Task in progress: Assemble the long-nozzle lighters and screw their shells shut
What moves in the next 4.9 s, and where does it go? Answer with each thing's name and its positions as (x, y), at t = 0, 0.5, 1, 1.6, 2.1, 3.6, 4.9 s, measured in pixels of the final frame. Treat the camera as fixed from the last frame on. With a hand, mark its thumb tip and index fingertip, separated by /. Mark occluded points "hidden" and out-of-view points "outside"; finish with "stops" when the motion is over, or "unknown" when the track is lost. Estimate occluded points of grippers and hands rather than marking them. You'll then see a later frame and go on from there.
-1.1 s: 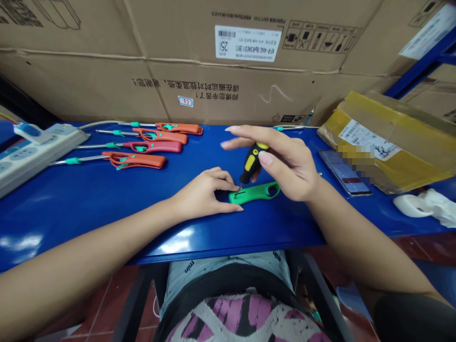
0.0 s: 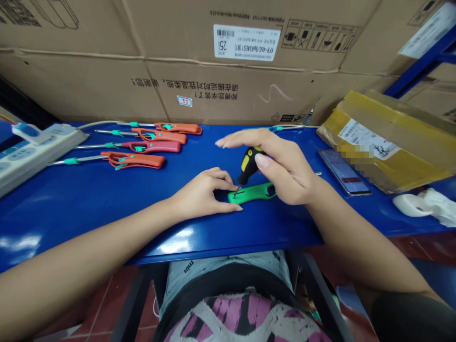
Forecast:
right hand: (250, 166)/(224, 151) (242, 176)/(223, 147) (238, 177)/(222, 148) (245, 166)/(217, 138) (238, 177)/(219, 146) (240, 178)/(220, 155) (234, 181)/(223, 151)

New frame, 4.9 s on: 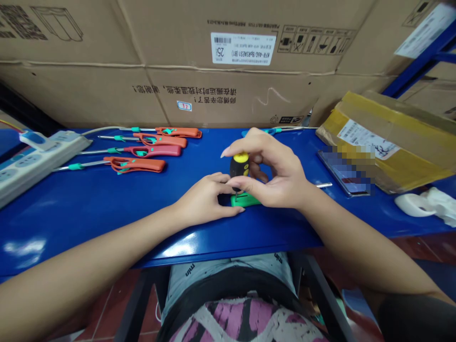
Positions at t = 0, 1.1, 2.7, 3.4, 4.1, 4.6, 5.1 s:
black and yellow screwdriver: (239, 168) (249, 156) (264, 134) (246, 132) (213, 139) (221, 136) (221, 136)
green long-nozzle lighter: (255, 199) (255, 196) (257, 137) (264, 132) stops
orange long-nozzle lighter body: (137, 165) (137, 165) hidden (135, 166) (157, 178) (209, 232) (220, 215)
metal lighter nozzle with wires: (81, 166) (81, 166) hidden (29, 168) (43, 167) (138, 173) (228, 146)
right hand: (232, 184)/(221, 155) (236, 168)/(237, 143) (260, 141)/(255, 136) (246, 138)/(241, 129) (215, 142)/(209, 145) (200, 186)/(184, 185) (237, 177)/(230, 180)

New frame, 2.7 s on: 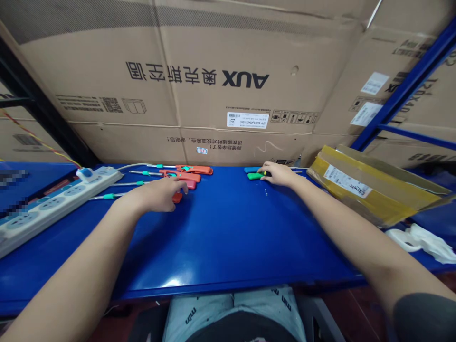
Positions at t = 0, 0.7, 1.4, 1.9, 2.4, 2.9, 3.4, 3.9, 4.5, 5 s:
black and yellow screwdriver: (265, 173) (251, 172) (224, 176) (230, 174) stops
orange long-nozzle lighter body: hidden (169, 197) (197, 207) (238, 242) (243, 232) (239, 223) (247, 216) (251, 216) stops
metal lighter nozzle with wires: hidden (112, 197) (150, 199) (199, 204) (243, 190) (256, 197) (264, 202) (275, 216) (281, 220) (285, 223)
right hand: (261, 179)/(258, 174) (250, 176)/(246, 169) (225, 178)/(219, 180) (214, 216)/(200, 215) (244, 209)/(238, 211) (259, 199)/(247, 195) (267, 203)/(263, 205) (272, 222)/(269, 216) (255, 217)/(262, 223) (260, 217)/(261, 219)

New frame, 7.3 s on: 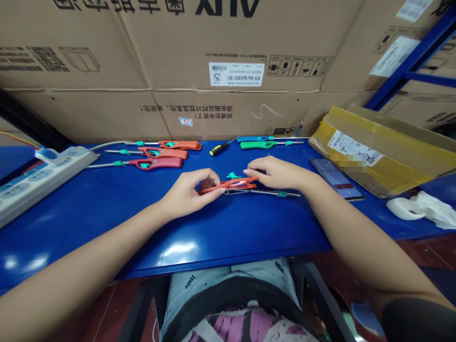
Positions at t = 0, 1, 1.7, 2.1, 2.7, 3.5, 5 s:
orange lighter shell half: (229, 183) (226, 184) (231, 166) (226, 167) stops
metal lighter nozzle with wires: (275, 194) (275, 194) (275, 194) (275, 194) (276, 199) (275, 197) (261, 191)
left hand: (224, 189)/(218, 188) (220, 190)/(224, 172) (221, 187)/(222, 176) (223, 199)/(228, 184) (224, 198)/(220, 193) (216, 182)/(214, 178) (224, 195)/(229, 189)
right hand: (245, 174)/(256, 182) (241, 195)/(240, 185) (244, 171)/(243, 167) (244, 174)/(242, 170) (250, 207)/(255, 195) (255, 206)/(255, 199) (251, 195)/(252, 192)

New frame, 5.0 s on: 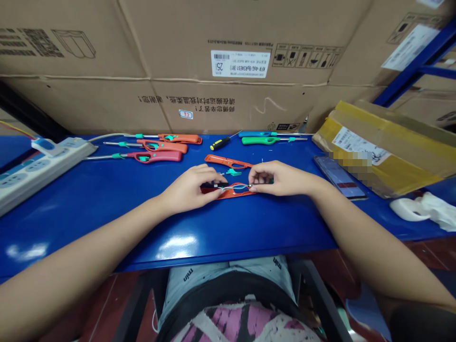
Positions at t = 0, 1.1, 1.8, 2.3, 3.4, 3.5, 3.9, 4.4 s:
left hand: (224, 190)/(229, 185) (225, 197)/(226, 187) (224, 196)/(226, 187) (223, 196)/(224, 187) (224, 194)/(228, 184) (224, 195)/(228, 185) (227, 201)/(227, 193) (227, 200)/(228, 192)
right hand: (251, 192)/(253, 188) (259, 185)/(260, 187) (259, 187)/(260, 190) (260, 186)/(261, 189) (251, 193)/(263, 191) (251, 194)/(262, 192) (250, 196)/(248, 192) (249, 198)/(247, 196)

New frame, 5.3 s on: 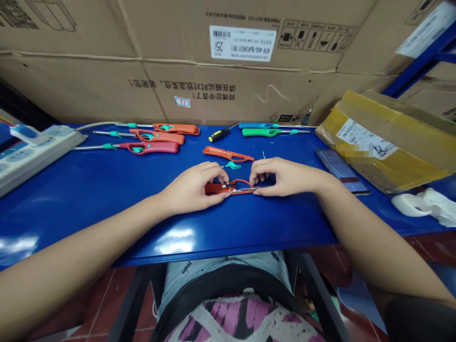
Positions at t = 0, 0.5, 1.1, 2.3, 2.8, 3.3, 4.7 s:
metal lighter nozzle with wires: (258, 189) (258, 190) (280, 195) hidden hidden hidden (264, 195)
left hand: (226, 193)/(227, 186) (228, 192)/(231, 185) (230, 191)/(236, 186) (233, 198)/(238, 182) (235, 204)/(240, 183) (236, 205)/(240, 184) (232, 193)/(236, 184)
right hand: (258, 192)/(255, 190) (256, 192)/(256, 190) (251, 191)/(251, 191) (247, 195)/(243, 195) (254, 199)/(253, 196) (247, 198)/(249, 194) (256, 188)/(251, 191)

